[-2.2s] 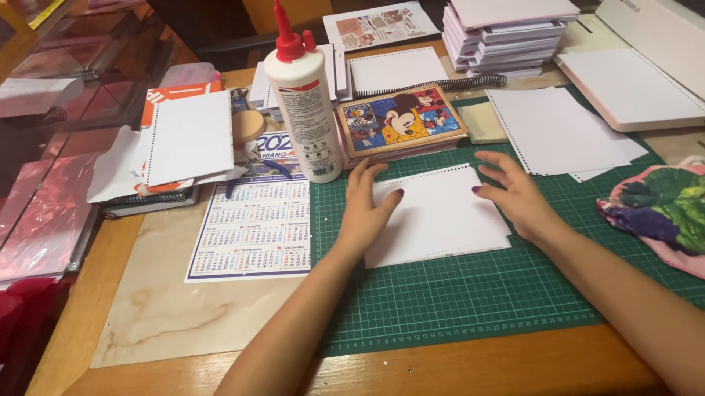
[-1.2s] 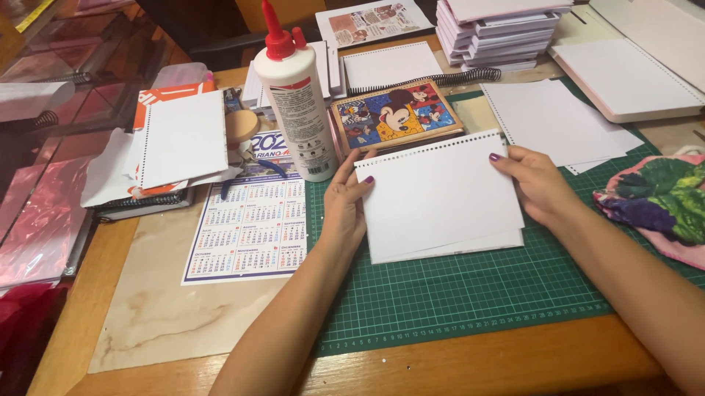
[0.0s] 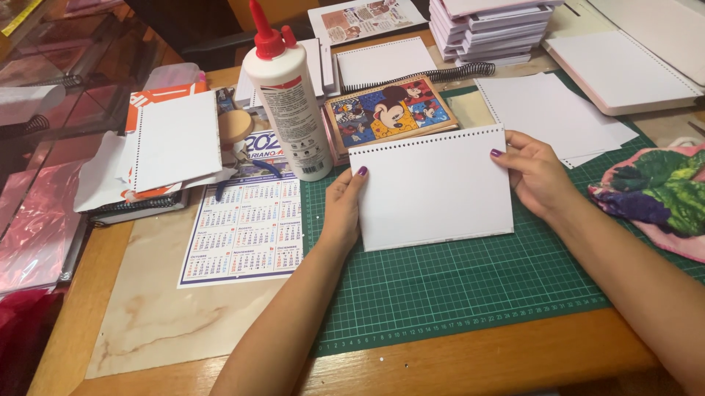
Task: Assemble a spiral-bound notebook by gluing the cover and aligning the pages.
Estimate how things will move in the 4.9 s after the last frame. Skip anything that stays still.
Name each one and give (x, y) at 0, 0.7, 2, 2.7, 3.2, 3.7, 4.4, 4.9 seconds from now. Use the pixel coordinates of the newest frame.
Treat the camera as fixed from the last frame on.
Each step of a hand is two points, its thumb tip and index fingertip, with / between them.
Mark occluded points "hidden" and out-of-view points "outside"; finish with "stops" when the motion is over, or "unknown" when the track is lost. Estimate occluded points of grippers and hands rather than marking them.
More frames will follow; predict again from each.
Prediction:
stack of white hole-punched pages: (432, 188) (433, 189) (435, 190) (434, 200) (440, 209) (442, 211) stops
left hand: (366, 165)/(375, 164) (365, 165)/(376, 166) (369, 168)/(378, 170) (366, 187)/(367, 197) (359, 193)/(359, 205) (430, 231)/(427, 196) (430, 232)/(426, 199) (424, 228)/(420, 199)
right hand: (493, 156)/(487, 139) (494, 155)/(488, 137) (494, 155)/(487, 137) (485, 165)/(480, 148) (485, 174)/(482, 160) (485, 175)/(483, 161) (493, 172)/(489, 162) (490, 180)/(484, 175)

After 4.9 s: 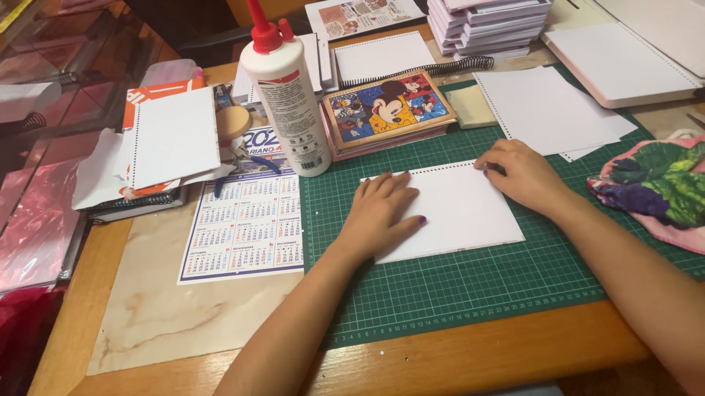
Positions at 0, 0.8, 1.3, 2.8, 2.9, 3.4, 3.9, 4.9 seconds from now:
left hand: (422, 220)/(418, 193) (406, 191)/(400, 170) (398, 183)/(395, 166) (394, 181)/(394, 167) (395, 180)/(395, 168) (399, 189)/(396, 174) (394, 189)/(396, 173) (404, 187)/(402, 165)
right hand: (488, 172)/(482, 168) (487, 167)/(474, 148) (488, 164)/(477, 146) (487, 164)/(477, 151) (486, 164)/(476, 152) (472, 176)/(460, 169) (475, 170)/(464, 162) (469, 173)/(460, 173)

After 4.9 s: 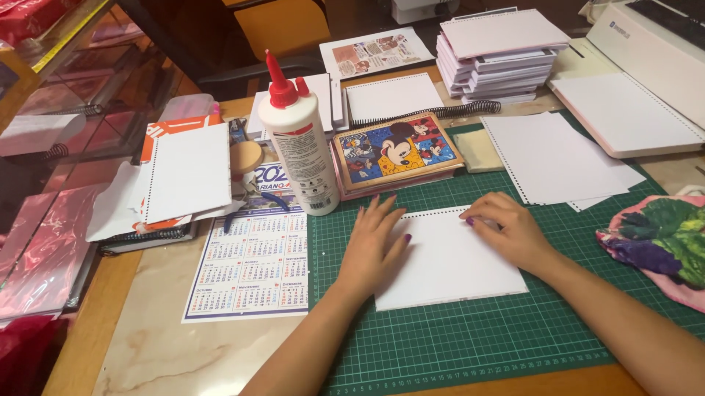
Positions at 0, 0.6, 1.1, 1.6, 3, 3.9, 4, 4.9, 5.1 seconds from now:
stack of white hole-punched pages: (446, 256) (446, 256) (446, 256) (446, 256) (439, 236) stops
left hand: (408, 235)/(406, 212) (390, 228)/(389, 206) (398, 227)/(390, 206) (363, 219)/(360, 195) (370, 214)/(371, 198) stops
right hand: (473, 221)/(464, 220) (492, 207)/(485, 191) (490, 210)/(484, 186) (490, 209)/(492, 179) (496, 199)/(491, 186) stops

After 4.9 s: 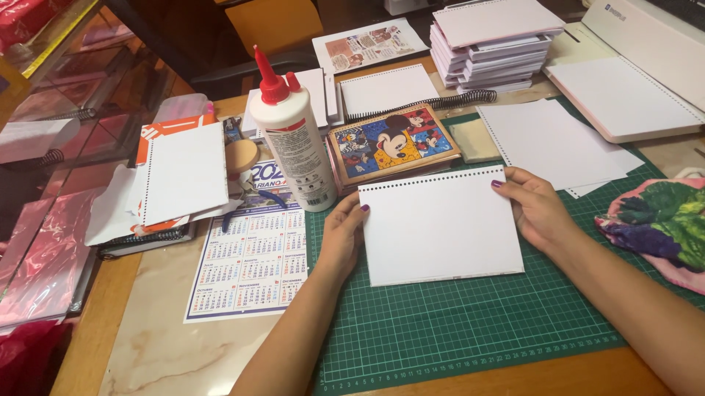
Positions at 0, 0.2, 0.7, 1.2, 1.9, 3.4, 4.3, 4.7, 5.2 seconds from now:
left hand: (367, 208)/(370, 190) (368, 208)/(370, 189) (367, 209)/(368, 190) (367, 208)/(369, 189) (362, 202)/(359, 192) (348, 200)/(356, 190) (366, 202)/(372, 201) (366, 204)/(372, 204) (366, 205)/(371, 208)

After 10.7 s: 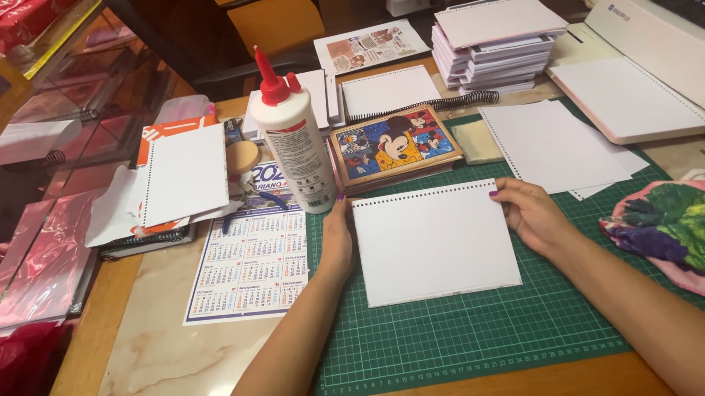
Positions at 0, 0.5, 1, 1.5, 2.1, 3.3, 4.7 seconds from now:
left hand: (346, 195)/(373, 201) (370, 206)/(373, 203) (370, 207)/(373, 203) (361, 207)/(363, 194) (398, 230)/(394, 212) (408, 241)/(396, 213) (409, 240)/(396, 213)
right hand: (497, 193)/(489, 189) (497, 193)/(491, 190) (498, 192)/(489, 189) (498, 192)/(491, 186) (493, 203)/(489, 192) (475, 218)/(465, 199) (476, 224)/(466, 204)

